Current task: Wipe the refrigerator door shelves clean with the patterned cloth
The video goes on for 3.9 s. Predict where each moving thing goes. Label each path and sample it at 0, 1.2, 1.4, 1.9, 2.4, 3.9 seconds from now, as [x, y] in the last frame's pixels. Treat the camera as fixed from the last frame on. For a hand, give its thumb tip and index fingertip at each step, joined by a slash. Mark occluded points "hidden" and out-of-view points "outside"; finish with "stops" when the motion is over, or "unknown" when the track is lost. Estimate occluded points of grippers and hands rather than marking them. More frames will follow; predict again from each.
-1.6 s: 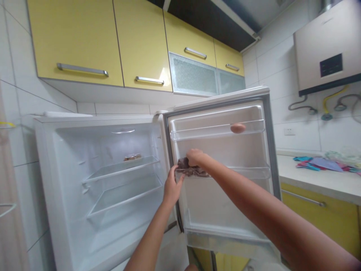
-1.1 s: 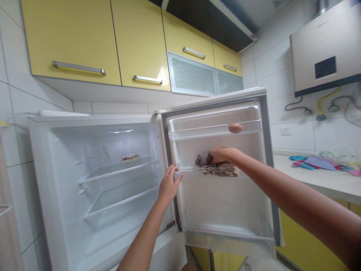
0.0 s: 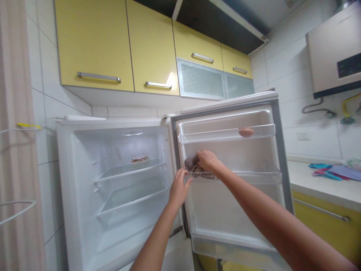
brown and white patterned cloth: [197, 166] [236, 151] [227, 150] [205, 153] [203, 158] [227, 161]
right hand: [198, 161]/[198, 158] [239, 156]/[229, 153] [224, 155]/[215, 156] [201, 158]/[196, 155] [200, 165]/[193, 163] [219, 162]/[220, 165]

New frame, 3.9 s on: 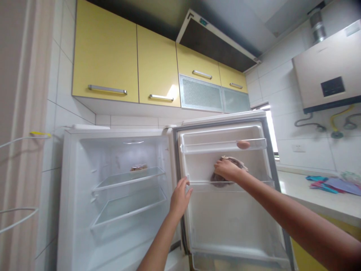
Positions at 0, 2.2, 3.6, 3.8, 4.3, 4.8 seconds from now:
brown and white patterned cloth: [227, 172] hidden [252, 146] [240, 145] [194, 151] [217, 150]
left hand: [190, 189]/[191, 185] [188, 150]/[186, 141] [184, 156]/[187, 143] [180, 159]/[187, 144] [182, 156]/[185, 141] [181, 158]/[187, 144]

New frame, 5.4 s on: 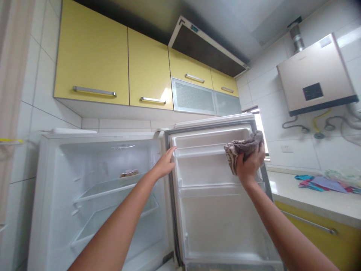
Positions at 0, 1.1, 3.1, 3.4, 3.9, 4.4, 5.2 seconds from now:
brown and white patterned cloth: [243, 151] [192, 151] [214, 155] [190, 135] [191, 140] [193, 142] [188, 154]
left hand: [172, 164]/[178, 147] [170, 161]/[166, 148] [181, 164]/[181, 148] [177, 160]/[176, 146] [176, 134]/[174, 128] [179, 131]/[177, 128] [176, 139]/[173, 140]
right hand: [240, 152]/[254, 142] [189, 160]/[181, 151] [217, 142]/[217, 138] [190, 132]/[187, 126] [187, 132]/[187, 136] [187, 135]/[186, 135] [183, 146]/[187, 148]

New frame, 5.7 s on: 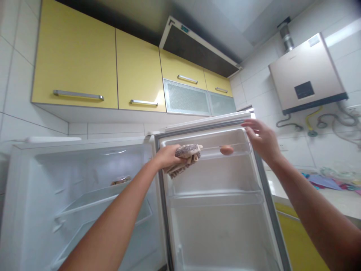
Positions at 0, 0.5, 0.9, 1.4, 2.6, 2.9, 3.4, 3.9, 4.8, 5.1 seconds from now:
brown and white patterned cloth: [184, 159] [180, 150] [203, 150] [194, 154] [202, 151] [174, 147] [192, 150] [224, 143] [181, 148] [182, 149]
left hand: [187, 162]/[184, 154] [181, 149]/[181, 144] [212, 155]/[212, 149] [199, 152]/[194, 152] [200, 154]/[202, 149] [173, 149]/[176, 145] [190, 153]/[192, 150] [224, 146]/[218, 140] [177, 150]/[172, 146] [186, 147]/[181, 144]
right hand: [244, 129]/[241, 123] [264, 150]/[261, 148] [262, 152]/[256, 153] [263, 154]/[258, 155] [264, 155]/[259, 154] stops

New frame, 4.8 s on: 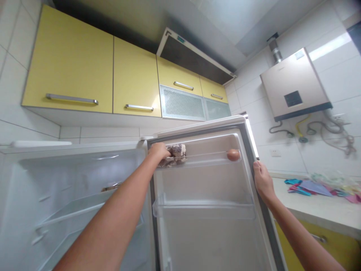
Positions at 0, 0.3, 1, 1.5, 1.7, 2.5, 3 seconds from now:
brown and white patterned cloth: [174, 154] [176, 154] [211, 150] [175, 158] [177, 156] [174, 158] [205, 154]
left hand: [171, 156]/[165, 152] [179, 153]/[174, 150] [205, 152]/[199, 146] [168, 156]/[170, 153] [170, 148]/[171, 150] [168, 161]/[168, 159] [203, 160]/[200, 156]

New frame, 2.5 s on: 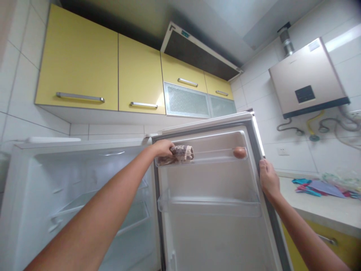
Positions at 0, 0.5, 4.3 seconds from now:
brown and white patterned cloth: [178, 154] [209, 151] hidden
left hand: [173, 158]/[172, 155] [207, 157]/[204, 153] unknown
right hand: [263, 162]/[261, 159] [262, 162]/[260, 159] [137, 265]/[137, 263]

